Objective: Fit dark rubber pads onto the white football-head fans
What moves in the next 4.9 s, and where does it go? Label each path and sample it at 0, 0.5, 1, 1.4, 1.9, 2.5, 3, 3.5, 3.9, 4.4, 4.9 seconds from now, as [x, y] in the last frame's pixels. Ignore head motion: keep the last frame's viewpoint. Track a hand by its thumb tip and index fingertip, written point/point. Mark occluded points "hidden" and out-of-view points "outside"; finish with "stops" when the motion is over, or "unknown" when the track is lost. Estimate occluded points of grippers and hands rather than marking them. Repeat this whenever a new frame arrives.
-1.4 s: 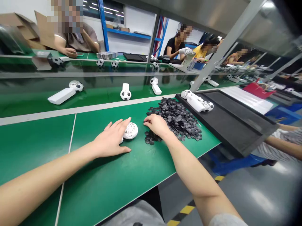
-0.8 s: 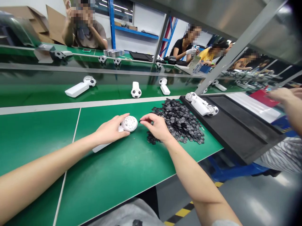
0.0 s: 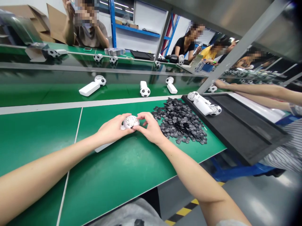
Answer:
white football-head fan: [120, 130] [122, 132] [119, 124] [118, 125] [119, 123] [119, 123] [119, 123] [119, 123] [123, 122] [131, 122] [130, 120]
dark rubber pad: [132, 127] [134, 131] [127, 130] [127, 131] [126, 130] hidden hidden hidden hidden hidden hidden
dark rubber pad: hidden hidden hidden [152, 120] [137, 129] [136, 128] [135, 130] [135, 129] [130, 134] [125, 134] hidden
left hand: [134, 129]/[131, 115] [132, 133]/[132, 118] [123, 128]/[135, 118] [123, 128]/[135, 118] [129, 133]/[136, 118] [138, 132]/[135, 119] [139, 132]/[136, 121] [139, 131]/[136, 123] [134, 138]/[136, 123] [130, 140]/[138, 124] [137, 138]/[139, 125]
right hand: [134, 127]/[136, 120] [149, 115]/[149, 114] [153, 120]/[151, 119] [152, 120]/[151, 118] [140, 128]/[137, 131] [137, 128]/[138, 125] [137, 129]/[138, 122] [136, 130]/[135, 122] [155, 119]/[155, 119] [156, 122]/[152, 122] [137, 132]/[137, 132]

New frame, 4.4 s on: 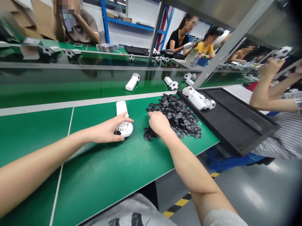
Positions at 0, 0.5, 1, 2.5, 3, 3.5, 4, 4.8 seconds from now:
white football-head fan: [124, 120] [123, 118] [123, 118] [125, 123] [126, 121] [126, 122] [125, 123] [122, 107]
dark rubber pad: hidden [129, 130] [130, 130] [111, 134] hidden hidden hidden hidden
dark rubber pad: hidden hidden hidden [124, 128] [121, 131] [121, 131] [119, 132] hidden
left hand: [124, 138]/[132, 122] [131, 136]/[132, 123] [131, 134]/[133, 124] [113, 137]/[123, 123] [123, 134]/[123, 124] [123, 133]/[123, 125] [121, 134]/[123, 126] [115, 115]/[116, 106]
right hand: [151, 119]/[147, 119] [130, 130]/[130, 130] [131, 131]/[132, 131] [127, 129]/[126, 128] [123, 130]/[123, 130] [121, 131]/[127, 129] [120, 129]/[127, 129] [139, 117]/[142, 116]

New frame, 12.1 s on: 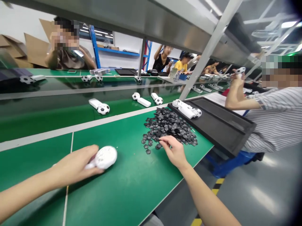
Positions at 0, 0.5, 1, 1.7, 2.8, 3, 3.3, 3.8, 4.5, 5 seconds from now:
white football-head fan: [97, 161] [115, 160] [115, 159] [108, 156] [108, 150] [109, 150] [109, 150] [118, 146] [122, 145] [122, 144]
dark rubber pad: [159, 141] [129, 162] [128, 160] [124, 157] [118, 155] [118, 155] [118, 157] hidden hidden hidden
dark rubber pad: hidden hidden hidden hidden [130, 153] [128, 154] [129, 154] [124, 162] [121, 161] hidden
dark rubber pad: hidden hidden hidden hidden hidden hidden hidden [145, 137] [132, 155] [130, 158]
left hand: [102, 167]/[98, 161] [130, 164]/[128, 140] [131, 162]/[130, 143] [118, 157]/[127, 138] [133, 158]/[126, 140] [132, 155]/[127, 141] [130, 157]/[127, 141] [131, 168]/[132, 148] [135, 168]/[134, 150] [134, 162]/[133, 152]
right hand: [162, 142]/[159, 141] [131, 163]/[132, 162] [130, 161]/[133, 150] [142, 142]/[143, 143] [131, 153]/[130, 154] [129, 154]/[130, 149] [134, 144]/[134, 140] [145, 136]/[145, 137] [136, 154]/[133, 156] [130, 159]/[133, 152]

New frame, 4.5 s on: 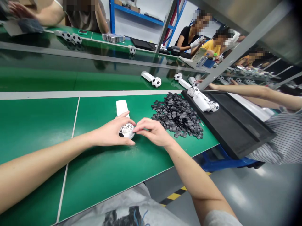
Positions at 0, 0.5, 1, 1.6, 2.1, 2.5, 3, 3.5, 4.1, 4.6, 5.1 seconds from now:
white football-head fan: [125, 120] [125, 119] [125, 120] [128, 121] [126, 121] [128, 119] [129, 121] [114, 119] stops
dark rubber pad: [134, 131] [131, 133] [128, 134] [116, 132] [110, 130] hidden hidden hidden hidden hidden hidden
dark rubber pad: hidden hidden hidden hidden [127, 125] [121, 127] [120, 128] hidden hidden hidden hidden
left hand: [134, 143]/[136, 127] [134, 137]/[135, 129] [130, 140]/[131, 125] [121, 136]/[126, 123] [114, 135]/[124, 121] [122, 130]/[123, 122] [120, 130]/[123, 123] [103, 110]/[109, 114] stops
right hand: [137, 131]/[134, 132] [131, 135]/[135, 129] [152, 116]/[151, 116] [151, 121]/[148, 121] [131, 125]/[126, 124] [124, 127]/[122, 128] [121, 128]/[125, 127] [136, 117]/[137, 104] [130, 123]/[129, 111] [129, 124]/[129, 113] [129, 124]/[130, 114]

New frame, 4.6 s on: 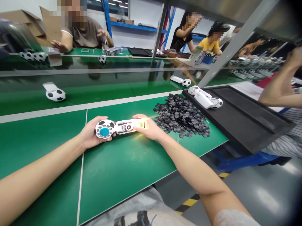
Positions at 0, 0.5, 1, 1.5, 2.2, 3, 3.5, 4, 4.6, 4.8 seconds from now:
white football-head fan: [121, 127] [121, 127] [120, 128] [120, 127] [120, 89] [130, 88] stops
white football-head fan: hidden hidden hidden outside outside outside [37, 103] [83, 116] [106, 126] [112, 131]
dark rubber pad: hidden hidden hidden hidden hidden [153, 122] [152, 118] [152, 118] [143, 122] [133, 127]
left hand: [109, 120]/[116, 124] [109, 120]/[116, 123] [109, 120]/[115, 124] [107, 119]/[114, 123] [123, 102]/[118, 89] [42, 93]/[26, 82] unknown
right hand: [134, 129]/[133, 118] [134, 129]/[133, 120] [133, 129]/[133, 120] [136, 125]/[138, 114] [154, 126]/[157, 120] [155, 123]/[153, 124] [155, 117]/[152, 117] [153, 118]/[152, 118] [145, 123]/[145, 123] [135, 128]/[135, 128]

